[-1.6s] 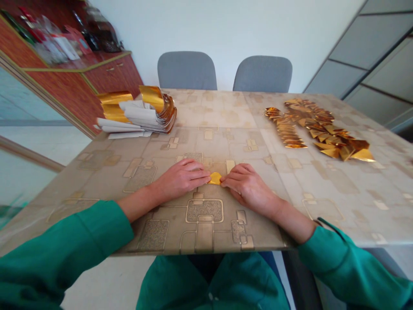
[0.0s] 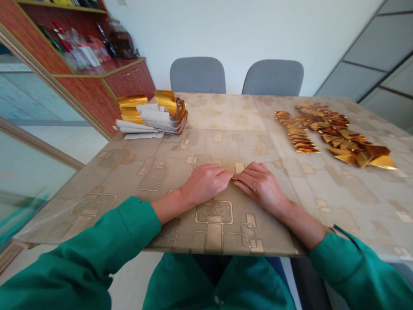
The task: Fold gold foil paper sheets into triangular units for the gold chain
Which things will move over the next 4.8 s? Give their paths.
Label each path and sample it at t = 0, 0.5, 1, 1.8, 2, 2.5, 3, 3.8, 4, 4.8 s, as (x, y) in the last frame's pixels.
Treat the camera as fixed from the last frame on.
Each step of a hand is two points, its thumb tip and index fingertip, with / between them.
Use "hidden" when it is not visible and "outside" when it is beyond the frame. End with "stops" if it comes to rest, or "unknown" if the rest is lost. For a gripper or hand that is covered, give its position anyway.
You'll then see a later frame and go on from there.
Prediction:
folded gold foil unit: (233, 177) (234, 181) (235, 183) (236, 173) (235, 166) (230, 170) (233, 175) (233, 177) (234, 179) (235, 174)
left hand: (227, 177)/(226, 180) (228, 177)/(230, 179) (231, 180)/(233, 181) (222, 168)/(222, 167) (232, 176)/(231, 178) (235, 172)/(230, 178) (234, 172)/(230, 179) (225, 174)/(230, 174) (227, 177)/(232, 177) (237, 177)/(230, 179)
right hand: (235, 182)/(234, 181) (241, 180)/(241, 184) (239, 182)/(240, 188) (245, 175)/(246, 180) (244, 171)/(245, 179) (233, 179)/(234, 176) (231, 183)/(232, 175) (243, 177)/(239, 183) (243, 178)/(240, 184) (235, 180)/(232, 175)

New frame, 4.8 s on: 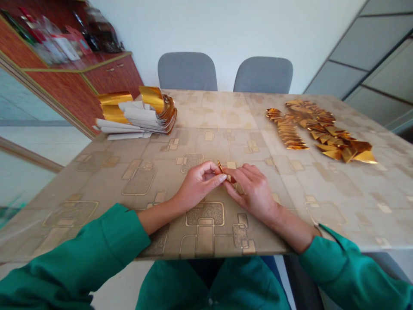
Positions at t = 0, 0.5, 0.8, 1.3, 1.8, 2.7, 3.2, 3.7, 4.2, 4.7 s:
left hand: (227, 177)/(221, 179) (226, 179)/(218, 176) (225, 183)/(221, 174) (221, 179)/(222, 171) (221, 178)/(223, 170) (219, 178)/(223, 178) (216, 175)/(220, 176) (217, 176)/(218, 175) stops

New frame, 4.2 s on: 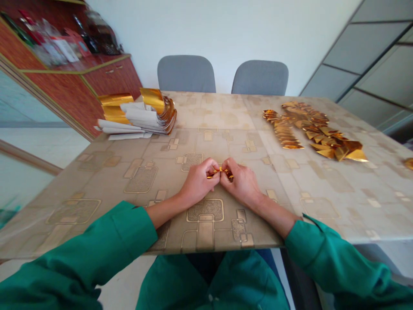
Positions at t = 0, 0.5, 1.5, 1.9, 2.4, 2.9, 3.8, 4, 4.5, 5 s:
folded gold foil unit: (220, 171) (220, 171) (219, 173) (220, 171) (220, 171) (217, 171) (234, 164) (255, 160) (293, 156) (297, 151)
left hand: (218, 175)/(218, 173) (215, 174)/(215, 173) (213, 173)/(216, 174) (213, 175)/(216, 171) (213, 174)/(216, 168) (210, 172)/(210, 172) (218, 173)/(217, 158) (215, 173)/(219, 161) (214, 174)/(219, 169) (214, 174)/(219, 173)
right hand: (223, 174)/(223, 171) (226, 174)/(224, 169) (224, 173)/(223, 170) (226, 173)/(224, 168) (227, 171)/(225, 169) (225, 172)/(222, 169) (244, 163)/(240, 161) (263, 160)/(258, 159) (302, 156)/(303, 155) (305, 153)/(306, 153)

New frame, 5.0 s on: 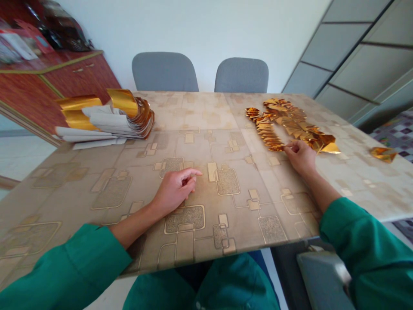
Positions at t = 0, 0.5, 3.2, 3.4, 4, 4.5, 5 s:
white-backed gold foil sheet: hidden hidden (146, 108) (199, 167) (208, 193) (206, 190) (206, 187)
left hand: (195, 179)/(202, 177) (196, 179)/(202, 179) (141, 113)/(148, 110) (184, 153)/(192, 149) (193, 172)/(198, 165) (194, 199)/(201, 202) (194, 201)/(199, 203)
right hand: (286, 149)/(287, 149) (283, 150)/(285, 146) (222, 162)/(217, 157) (219, 168)/(215, 142) (218, 191)/(210, 198) (218, 199)/(219, 203) (213, 180)/(221, 188)

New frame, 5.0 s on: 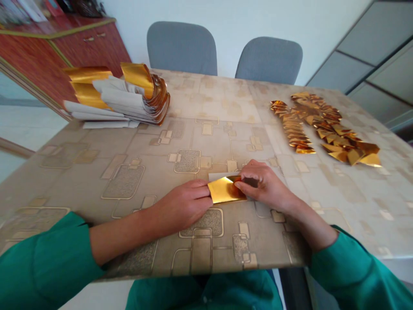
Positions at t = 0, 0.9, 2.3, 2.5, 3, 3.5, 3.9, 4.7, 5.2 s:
white-backed gold foil sheet: (226, 189) (228, 186) (225, 183) (226, 183) (226, 184) (227, 185) (226, 185) (224, 182) (224, 178)
left hand: (214, 204)/(217, 205) (224, 228)/(230, 196) (224, 230)/(229, 196) (221, 232)/(229, 197) (210, 232)/(221, 201) (209, 232)/(217, 202) (210, 232)/(217, 202) (223, 198)/(217, 193) (222, 191)/(217, 188)
right hand: (235, 183)/(243, 193) (235, 176)/(240, 181) (238, 194)/(234, 194) (238, 206)/(232, 198) (238, 212)/(233, 196) (254, 209)/(245, 195) (239, 209)/(231, 201) (233, 197)/(232, 191) (234, 186)/(233, 189)

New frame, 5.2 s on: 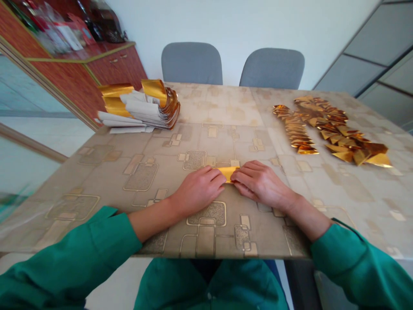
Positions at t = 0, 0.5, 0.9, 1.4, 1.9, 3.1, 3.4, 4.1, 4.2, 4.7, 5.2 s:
left hand: (225, 187)/(220, 184) (220, 185)/(219, 186) (221, 183)/(219, 185) (227, 199)/(229, 186) (231, 221)/(230, 189) (229, 219)/(230, 185) (229, 217)/(230, 186) (224, 218)/(224, 186) (218, 218)/(219, 187) (224, 206)/(227, 191) (223, 191)/(225, 187)
right hand: (236, 182)/(236, 185) (240, 186)/(237, 187) (237, 177)/(239, 182) (233, 178)/(237, 181) (233, 177)/(238, 181) (233, 171)/(238, 179) (234, 171)/(238, 175) (239, 194)/(233, 188) (239, 195)/(233, 188) (240, 193)/(234, 188) (233, 188)/(232, 184)

